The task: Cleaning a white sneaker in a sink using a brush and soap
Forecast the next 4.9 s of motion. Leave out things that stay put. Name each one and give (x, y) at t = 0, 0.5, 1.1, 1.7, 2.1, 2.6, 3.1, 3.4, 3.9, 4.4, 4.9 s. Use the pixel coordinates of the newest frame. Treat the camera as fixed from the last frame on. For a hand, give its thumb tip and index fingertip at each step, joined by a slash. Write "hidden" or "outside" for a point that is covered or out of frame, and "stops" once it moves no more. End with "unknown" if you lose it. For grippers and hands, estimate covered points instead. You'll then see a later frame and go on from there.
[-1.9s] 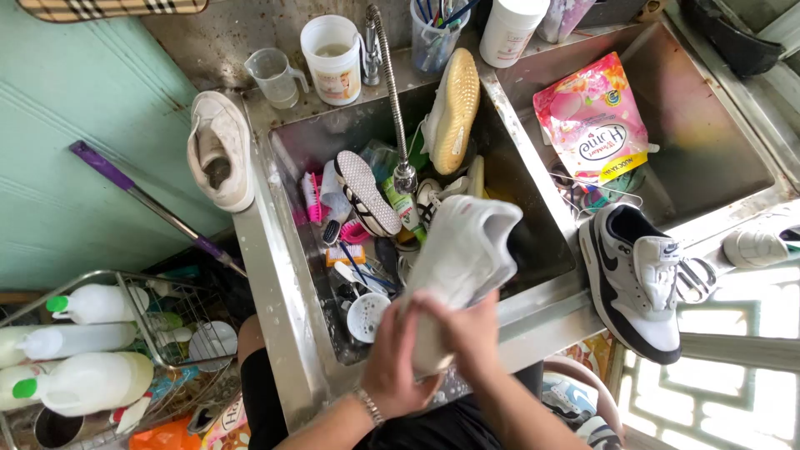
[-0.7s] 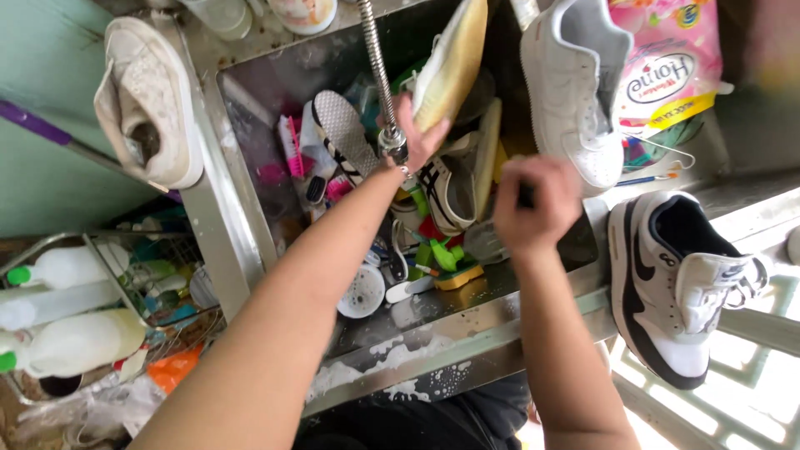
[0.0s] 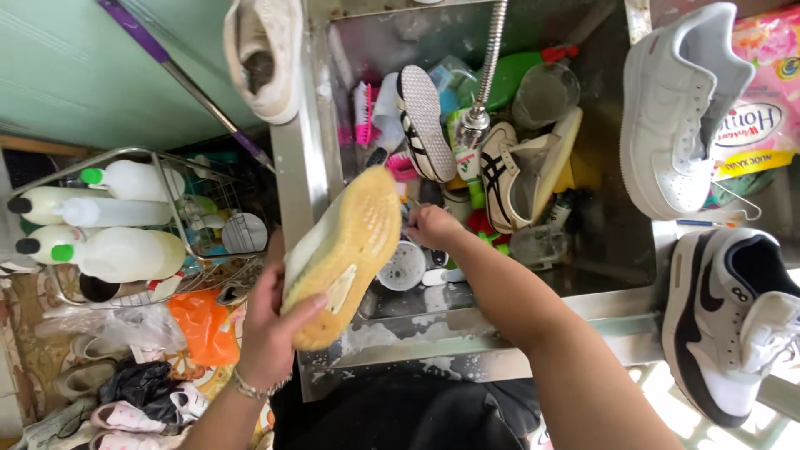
white knit sneaker with yellow sole: (342, 256) (278, 293) (218, 341) (273, 395) (388, 387) (390, 405) (375, 427) (374, 425) outside (369, 448) (375, 442)
orange scrub brush: hidden hidden hidden (487, 250) (416, 341) (407, 351) (425, 332) (410, 350) (463, 296) (447, 316) (428, 314)
left hand: (325, 301)/(310, 275) (288, 311)/(290, 290) (322, 348)/(266, 289) (360, 365)/(315, 307) (412, 372)/(379, 315) (414, 380)/(385, 315) (406, 384)/(381, 323) (397, 384)/(375, 322) (379, 415)/(356, 340) (374, 411)/(345, 353) (373, 410)/(346, 355)
right hand: (403, 232)/(412, 228) (417, 205)/(400, 180) (404, 286)/(404, 259) (487, 262)/(492, 216) (403, 354)/(409, 331) (397, 373)/(404, 357) (421, 346)/(427, 336) (411, 375)/(415, 361) (447, 302)/(452, 288) (450, 318)/(454, 336) (441, 329)/(429, 308)

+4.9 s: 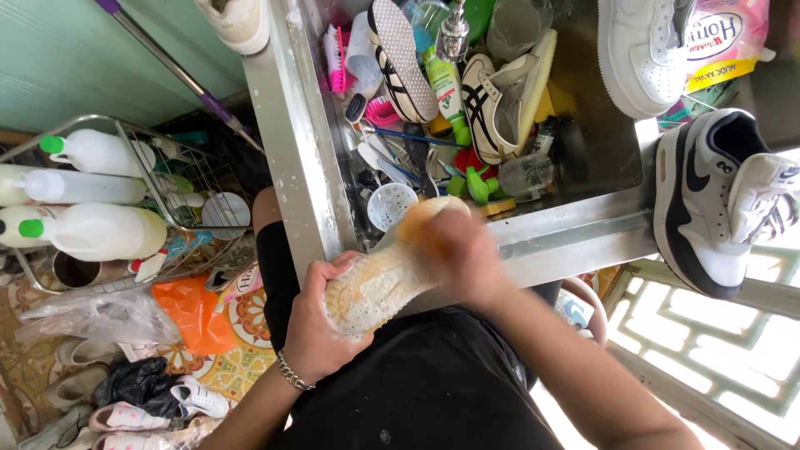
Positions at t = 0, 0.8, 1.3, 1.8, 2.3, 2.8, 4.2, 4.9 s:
white knit sneaker with yellow sole: (390, 271) (399, 261) (400, 260) (407, 258) (406, 266) (401, 260) (426, 248) (414, 247)
orange scrub brush: (424, 233) (479, 210) (460, 236) (419, 269) (459, 190) (445, 216) (411, 258) (429, 250)
left hand: (379, 328)/(347, 276) (383, 326)/(344, 270) (388, 324)/(347, 273) (392, 325)/(362, 271) (398, 328)/(364, 277) (398, 318)/(362, 269) (404, 303)/(387, 249) (403, 300)/(376, 252)
right hand: (437, 245)/(423, 226) (463, 221)/(467, 202) (463, 249)/(475, 236) (414, 287)/(409, 270) (456, 199)/(457, 205) (464, 231)/(458, 230) (413, 284)/(407, 265) (435, 281)/(419, 264)

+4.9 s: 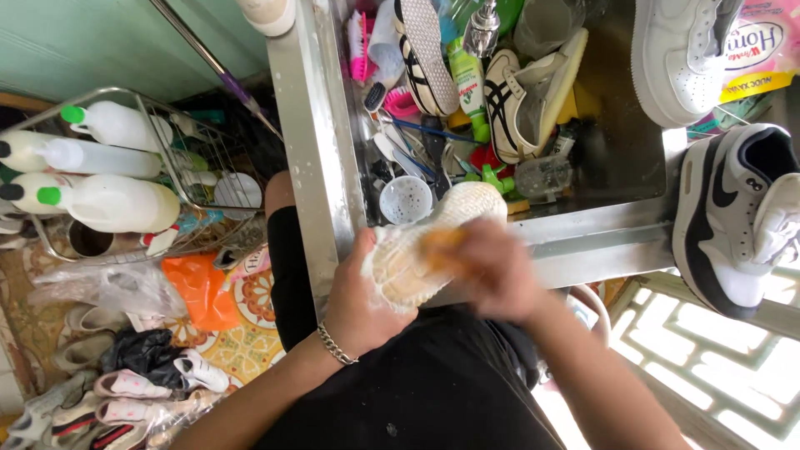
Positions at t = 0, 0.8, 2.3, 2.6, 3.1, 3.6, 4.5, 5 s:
white knit sneaker with yellow sole: (432, 245) (435, 248) (417, 235) (411, 162) (425, 130) (445, 123) (491, 69) (502, 94)
orange scrub brush: (448, 250) (514, 180) (506, 149) (510, 79) outside (532, 81) (590, 60) (617, 69)
left hand: (418, 298)/(393, 247) (403, 306)/(376, 257) (399, 291)/(363, 250) (407, 225)/(370, 187) (428, 188)/(386, 152) (446, 178)/(399, 139) (463, 133)/(424, 74) (444, 93)/(442, 109)
right hand: (452, 282)/(436, 263) (497, 186)/(506, 175) (507, 159)/(499, 139) outside outside (504, 75)/(506, 76) (557, 50)/(573, 49) (573, 62)/(601, 60)

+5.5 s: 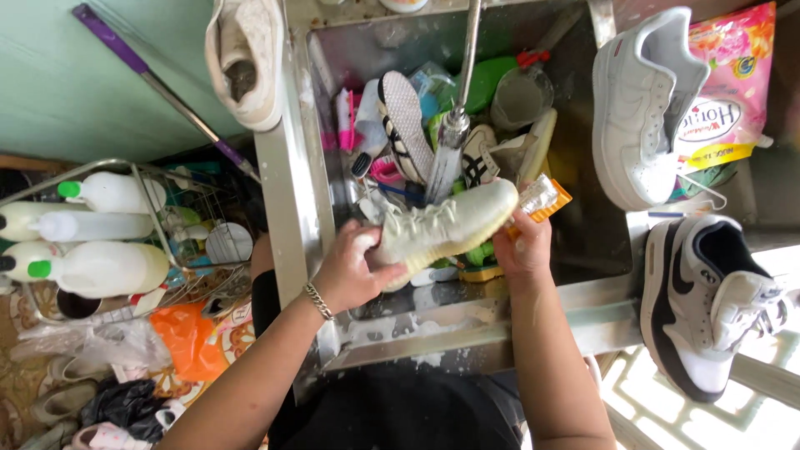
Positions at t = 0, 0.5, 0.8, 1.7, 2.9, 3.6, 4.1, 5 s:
white knit sneaker with yellow sole: (440, 228) (424, 264) (424, 295) (416, 307) (401, 320) (397, 322) (399, 308) (403, 217)
orange scrub brush: (539, 202) (535, 256) (543, 295) (537, 297) (491, 277) (456, 297) (460, 295) hidden
left hand: (408, 271)/(383, 245) (383, 308)/(388, 302) (408, 365)/(387, 321) (400, 334)/(398, 311) (437, 345)/(418, 373) (436, 357)/(417, 383) (432, 342)/(422, 367) (427, 243)/(417, 264)
right hand: (501, 195)/(520, 177) (495, 260)/(510, 243) (496, 301)/(524, 277) (489, 315)/(517, 281) (479, 279)/(486, 263) (446, 305)/(451, 287) (449, 304)/(452, 284) (487, 195)/(487, 180)

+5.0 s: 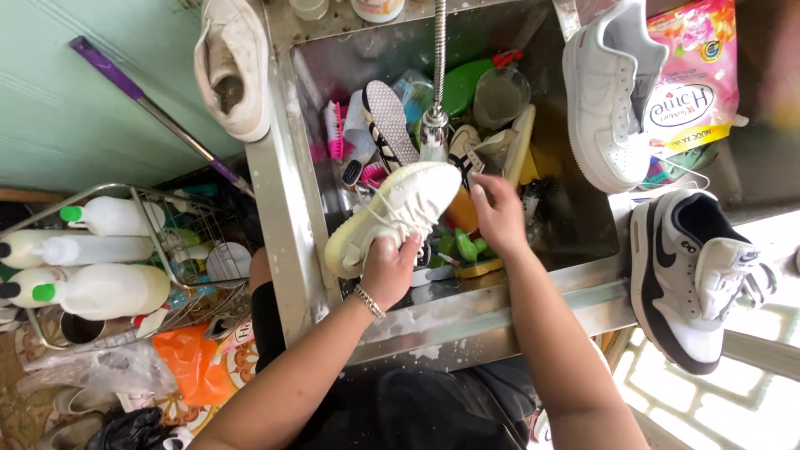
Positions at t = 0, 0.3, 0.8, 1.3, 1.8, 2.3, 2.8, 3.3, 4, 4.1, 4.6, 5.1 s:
white knit sneaker with yellow sole: (394, 216) (396, 195) (395, 188) (403, 186) (418, 188) (420, 183) (404, 191) (380, 250) (371, 277) stops
orange scrub brush: hidden hidden hidden hidden hidden hidden hidden hidden (389, 213) (400, 205) (442, 224) (439, 228)
left hand: (419, 239)/(411, 261) (409, 220)/(405, 238) (414, 203)/(409, 218) (394, 208)/(390, 196) (399, 205)/(401, 194) (410, 202)/(407, 187) (398, 208)/(392, 190) (370, 273)/(380, 254) (384, 281)/(387, 268) (377, 275)/(385, 258) (378, 270)/(387, 256) (381, 269)/(391, 258)
right hand: (473, 189)/(473, 176) (455, 166)/(447, 155) (453, 162)/(445, 147) (444, 159)/(436, 146) (461, 162)/(447, 155) (463, 156)/(452, 149) (440, 198)/(433, 193) (394, 223)/(389, 198) (396, 182)/(389, 214) (400, 219)/(401, 187) (430, 241)/(439, 204) (425, 246)/(430, 212)

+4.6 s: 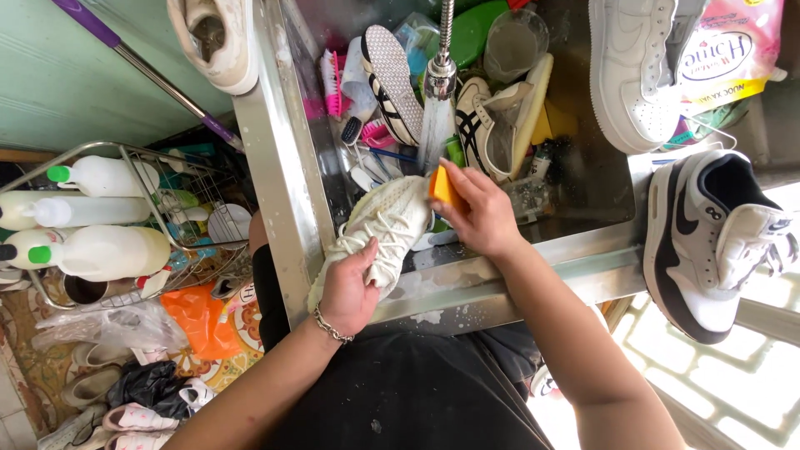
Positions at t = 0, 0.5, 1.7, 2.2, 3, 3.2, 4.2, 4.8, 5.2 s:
white knit sneaker with yellow sole: (374, 240) (375, 244) (403, 145) (427, 127) (454, 125) (458, 129) (451, 154) (458, 131) (406, 112)
orange scrub brush: (445, 188) (442, 192) hidden hidden hidden hidden hidden hidden (424, 157)
left hand: (377, 236)/(387, 221) (381, 235)/(391, 223) (388, 154)/(397, 144) (412, 130)/(423, 123) (463, 126)/(456, 130) (471, 143)/(459, 136) (440, 111)/(437, 133) (436, 107)/(434, 119) (381, 89)/(383, 118)
right hand: (433, 205)/(442, 165) (427, 210)/(432, 174) (451, 115)/(432, 110) (485, 98)/(472, 93) (512, 100)/(497, 116) (479, 134)/(477, 123) (459, 213)/(475, 187) (460, 169)/(471, 139) (460, 103)/(465, 105)

